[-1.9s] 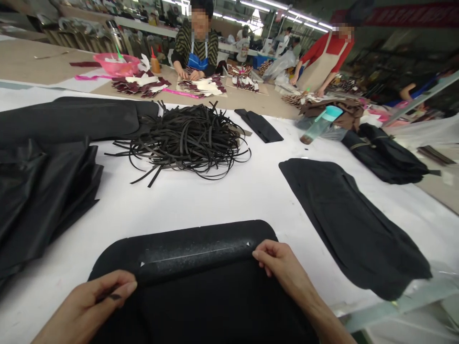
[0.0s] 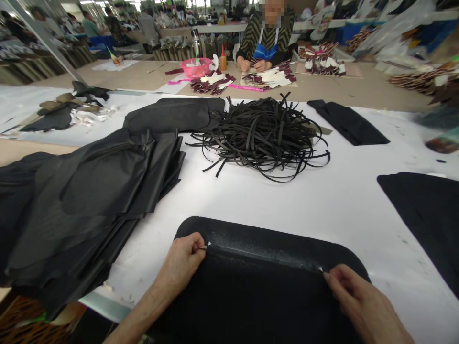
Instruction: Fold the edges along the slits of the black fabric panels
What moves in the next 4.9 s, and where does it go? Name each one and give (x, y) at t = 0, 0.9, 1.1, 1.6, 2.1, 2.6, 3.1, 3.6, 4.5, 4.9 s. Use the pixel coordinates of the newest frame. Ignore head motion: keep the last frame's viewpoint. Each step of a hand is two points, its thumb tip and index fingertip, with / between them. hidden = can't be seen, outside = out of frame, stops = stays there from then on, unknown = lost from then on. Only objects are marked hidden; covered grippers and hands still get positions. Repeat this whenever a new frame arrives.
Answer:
thin black strip: hidden hidden hidden hidden hidden (249, 300) (270, 263) (266, 250) stops
left hand: (198, 253)/(201, 256) (223, 282)/(245, 271) (241, 288)/(267, 280) (215, 287)/(243, 272) (186, 276)/(213, 258) (233, 298)/(250, 280) (204, 251)/(207, 257) (206, 235)/(205, 243) (205, 245)/(217, 241) (199, 256)/(223, 243)
right hand: (325, 274)/(335, 293) (314, 293)/(295, 273) (281, 287)/(266, 264) (315, 302)/(289, 274) (341, 308)/(324, 288) (252, 312)/(254, 331) (336, 280)/(333, 288) (322, 262)/(326, 275) (325, 260)/(334, 277) (329, 262)/(333, 275)

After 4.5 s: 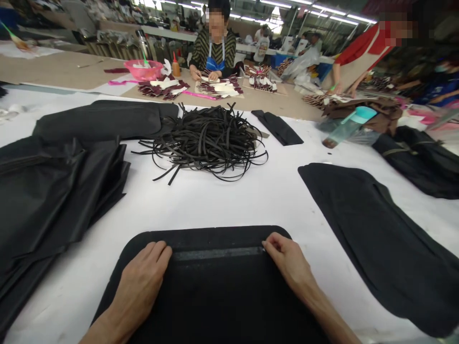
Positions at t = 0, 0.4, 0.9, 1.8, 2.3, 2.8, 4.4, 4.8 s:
black fabric panel with slit: (215, 289) (215, 289) (215, 289) (215, 289) (215, 289) (210, 291) (214, 301) (206, 300)
left hand: (156, 261)/(171, 252) (149, 276)/(179, 253) (154, 263)/(172, 244) (178, 273)/(196, 249) (126, 270)/(148, 251) (193, 301)/(216, 284) (235, 269)/(241, 270) (233, 269)/(233, 273)
right hand: (265, 241)/(271, 253) (268, 242)/(271, 252) (271, 242)/(270, 247) (252, 264)/(237, 249) (271, 248)/(259, 242) (225, 234)/(227, 238) (234, 230)/(240, 238) (253, 272)/(238, 260)

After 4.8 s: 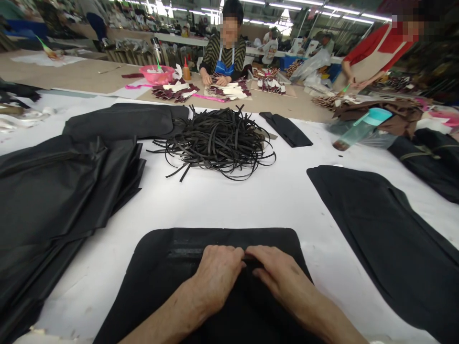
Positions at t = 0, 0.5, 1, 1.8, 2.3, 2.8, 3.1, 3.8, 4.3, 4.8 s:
black fabric panel with slit: (215, 289) (225, 290) (221, 291) (221, 289) (221, 292) (222, 285) (219, 288) (224, 289) (226, 283) (222, 285)
left hand: (241, 262)/(241, 266) (179, 257)/(183, 262) (199, 256)/(207, 262) (202, 272)/(216, 261) (175, 272)/(199, 265) (156, 277)/(179, 263) (149, 279)/(178, 260) (176, 254)/(189, 254) (184, 254)/(191, 251) (182, 246)/(188, 249)
right hand: (261, 266)/(246, 254) (267, 259)/(263, 268) (229, 259)/(223, 262) (226, 269)/(218, 261) (262, 272)/(250, 263) (292, 274)/(276, 265) (289, 278)/(271, 259) (222, 261)/(213, 256) (217, 251)/(214, 255) (228, 251)/(224, 243)

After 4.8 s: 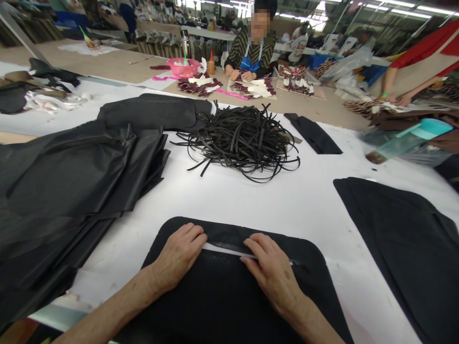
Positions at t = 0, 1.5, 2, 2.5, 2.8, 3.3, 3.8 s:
left hand: (201, 241)/(206, 244) (199, 232)/(200, 240) (205, 241)/(214, 240) (214, 256)/(239, 243) (195, 253)/(217, 240) (209, 253)/(228, 241) (230, 260)/(245, 246)
right hand: (246, 253)/(242, 245) (256, 242)/(255, 251) (255, 242)/(255, 250) (257, 242)/(255, 248) (258, 243)/(256, 250) (254, 242)/(253, 248) (277, 252)/(277, 258)

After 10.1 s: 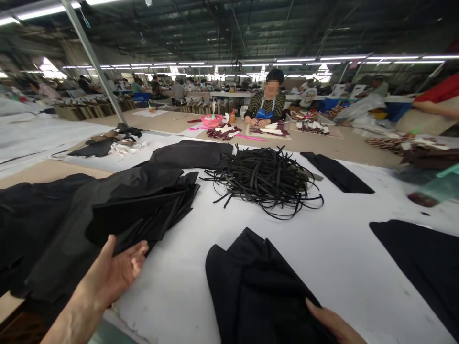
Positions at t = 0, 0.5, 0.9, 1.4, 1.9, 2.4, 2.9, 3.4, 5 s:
black fabric panel with slit: (262, 291) (280, 310) (287, 318) (292, 298) (289, 291) (291, 296) (284, 297) (278, 298) (258, 289)
right hand: (302, 294)/(283, 309) (306, 305)/(307, 322) (334, 327)/(323, 333) (264, 296)/(265, 276) (260, 288)/(262, 277) (276, 291)/(264, 283) (264, 304)/(265, 281) (252, 305)/(253, 287) (303, 260)/(300, 276)

